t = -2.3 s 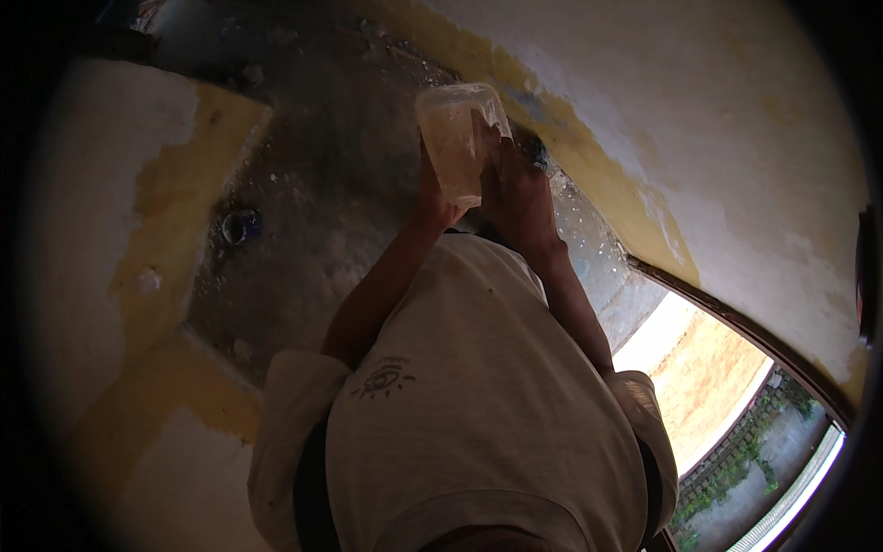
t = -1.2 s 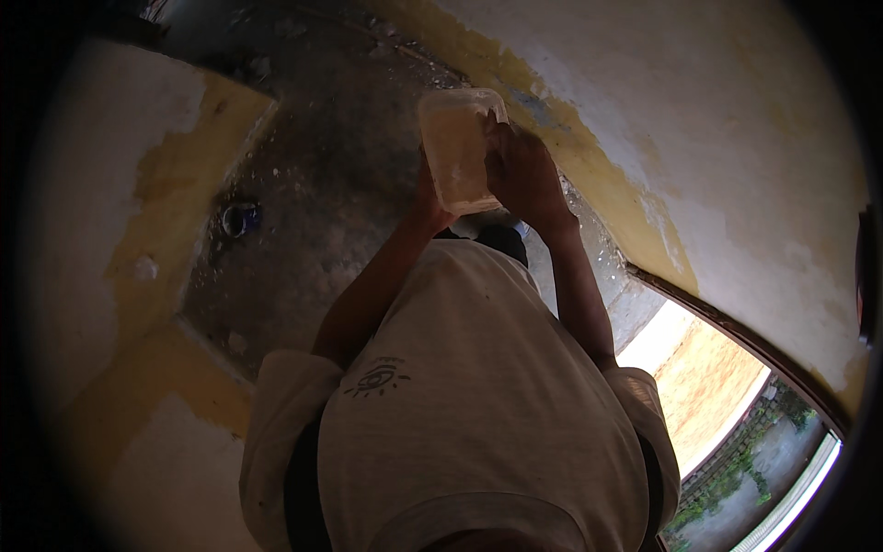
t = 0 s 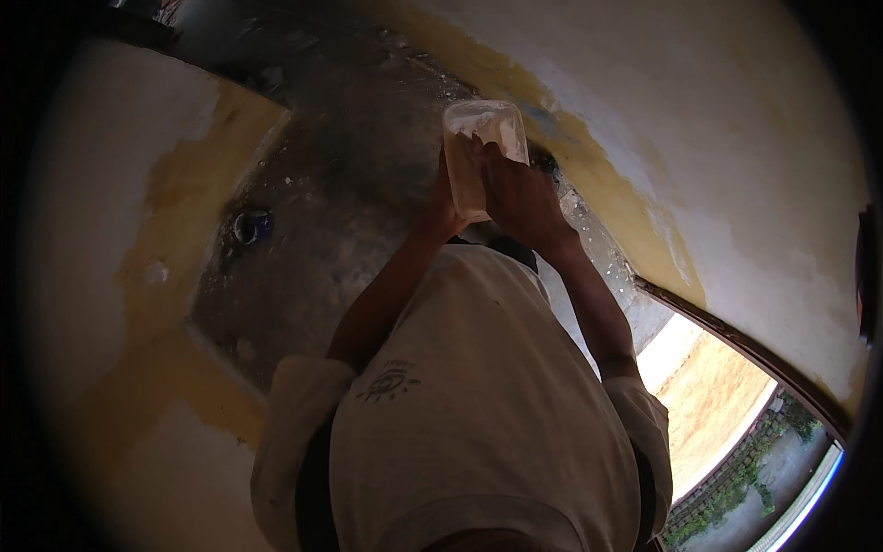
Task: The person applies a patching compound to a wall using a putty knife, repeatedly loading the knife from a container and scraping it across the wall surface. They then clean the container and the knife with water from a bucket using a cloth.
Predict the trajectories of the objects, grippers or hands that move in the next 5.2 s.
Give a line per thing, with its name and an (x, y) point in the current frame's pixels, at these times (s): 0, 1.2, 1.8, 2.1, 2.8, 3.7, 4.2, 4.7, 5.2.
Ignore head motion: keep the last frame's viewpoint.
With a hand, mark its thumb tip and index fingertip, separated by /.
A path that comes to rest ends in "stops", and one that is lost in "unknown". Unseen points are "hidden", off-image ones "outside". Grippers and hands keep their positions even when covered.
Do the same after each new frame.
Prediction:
red putty scraper: (473, 155) (498, 143) (519, 137) (502, 141) (487, 147) (493, 154) (505, 137) (491, 138) (517, 137)
right hand: (489, 172)/(488, 147) (512, 158)/(513, 142) (522, 156)/(522, 141) (516, 156)/(516, 142) (493, 167)/(490, 135) (498, 167)/(497, 153) (516, 155)/(510, 137) (505, 157)/(499, 138) (520, 158)/(516, 132)

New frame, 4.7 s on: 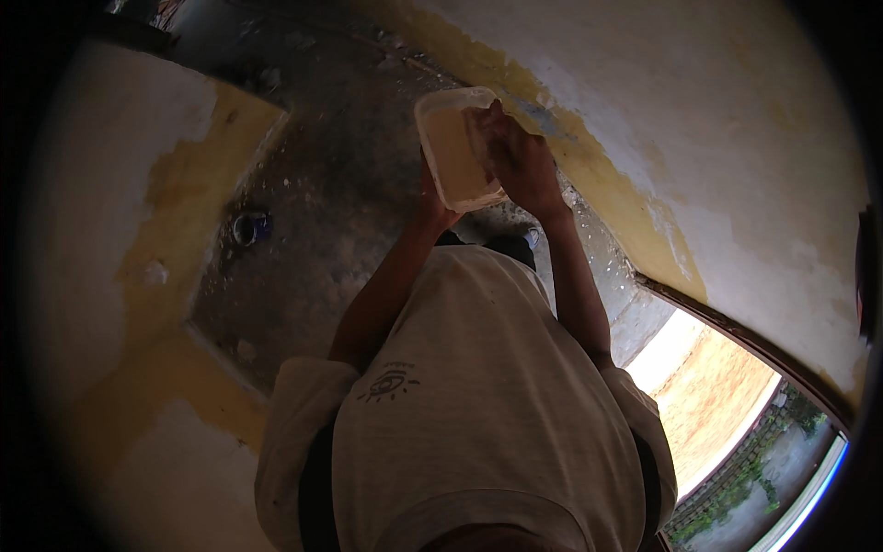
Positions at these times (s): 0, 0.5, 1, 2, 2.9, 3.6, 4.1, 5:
clear plastic tub of compound: (461, 148) (471, 149) (475, 152) (469, 151) hidden (470, 142) (505, 143) (589, 169)
red putty scraper: (484, 127) (510, 126) (510, 127) (479, 130) (466, 135) (492, 113) (528, 117) (626, 164)
right hand: (499, 146)/(493, 127) (514, 146)/(510, 120) (517, 147)/(516, 126) (491, 149)/(489, 131) (477, 151)/(478, 133) (502, 137)/(503, 121) (536, 145)/(536, 132) (632, 182)/(632, 168)

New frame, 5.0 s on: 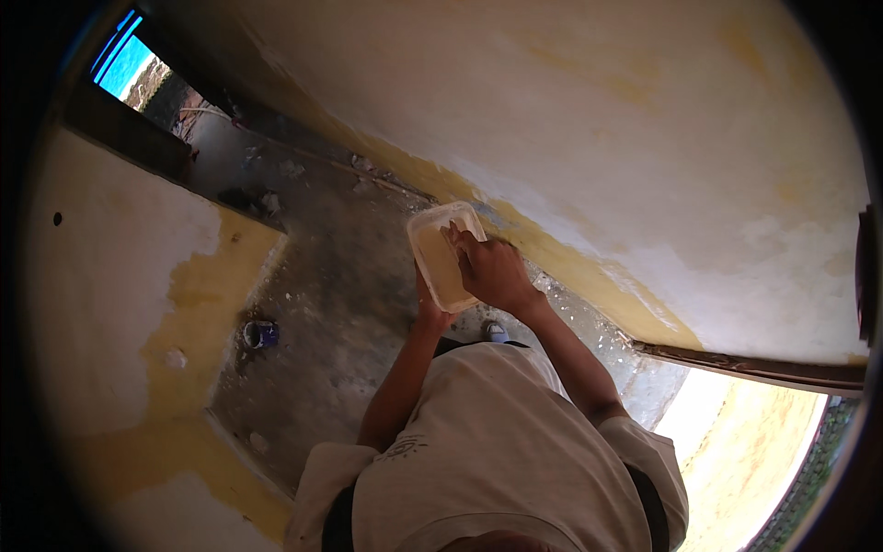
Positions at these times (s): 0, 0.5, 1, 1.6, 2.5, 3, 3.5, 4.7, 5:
clear plastic tub of compound: (447, 255) (471, 267) (480, 267) (482, 279) (428, 286) (360, 270) (305, 265) (276, 169) (271, 156)
red putty scraper: (454, 240) (473, 248) (499, 241) (503, 248) (422, 276) (340, 266) (290, 249) (265, 145) (258, 142)
left hand: (417, 260)/(448, 239) (446, 267)/(471, 245) (453, 272)/(481, 250) (452, 284)/(481, 260) (404, 291)/(419, 268) (340, 277)/(354, 255) (284, 271)/(299, 248) (260, 173)/(274, 156) (257, 160)/(269, 141)
right hand: (465, 254)/(465, 241) (489, 261)/(487, 247) (510, 257)/(507, 242) (513, 265)/(511, 252) (438, 284)/(438, 278) (353, 274)/(350, 263) (295, 258)/(299, 252) (269, 147)/(275, 144) (262, 144)/(269, 142)

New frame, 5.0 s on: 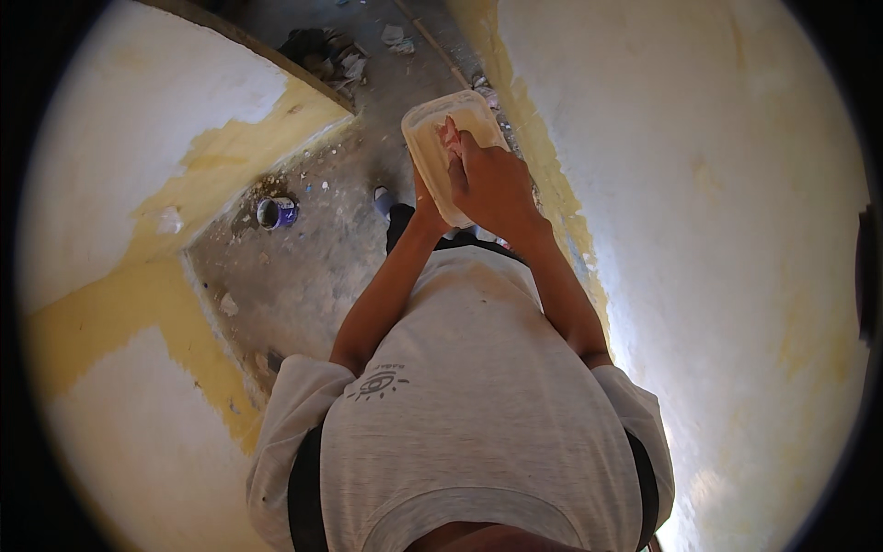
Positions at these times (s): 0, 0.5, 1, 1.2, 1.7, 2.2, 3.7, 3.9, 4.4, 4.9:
clear plastic tub of compound: (448, 155) (433, 104) (394, 66) (378, 62) (355, 69) (348, 74) (346, 79) (345, 78) (339, 77) (337, 76)
red putty scraper: (450, 141) (435, 85) (384, 40) (366, 45) (368, 39) (342, 48) (331, 60) (326, 56) (325, 61) (344, 53)
left hand: (418, 142)/(456, 121) (403, 92)/(440, 72) (371, 51)/(411, 39) (357, 46)/(395, 35) (331, 47)/(376, 42) (329, 58)/(366, 50) (324, 64)/(361, 57) (327, 62)/(355, 49) (318, 63)/(352, 50) (314, 60)/(354, 50)
right hand: (460, 160)/(470, 157) (441, 104)/(450, 101) (386, 55)/(399, 52) (367, 58)/(381, 55) (363, 51)/(374, 49) (337, 65)/(350, 64) (331, 73)/(342, 71) (322, 70)/(334, 68) (327, 71)/(339, 69) (339, 65)/(350, 63)

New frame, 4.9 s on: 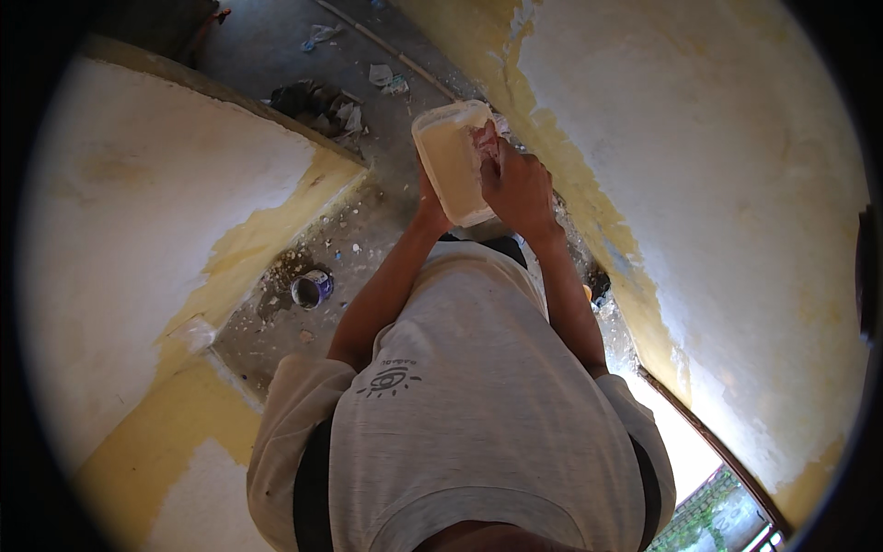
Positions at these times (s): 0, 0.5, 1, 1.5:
red putty scraper: (486, 142) (481, 131) (456, 149) (496, 129)
right hand: (488, 159)/(494, 155) (469, 161)/(476, 158) (467, 166)/(474, 160) (492, 152)/(497, 144)

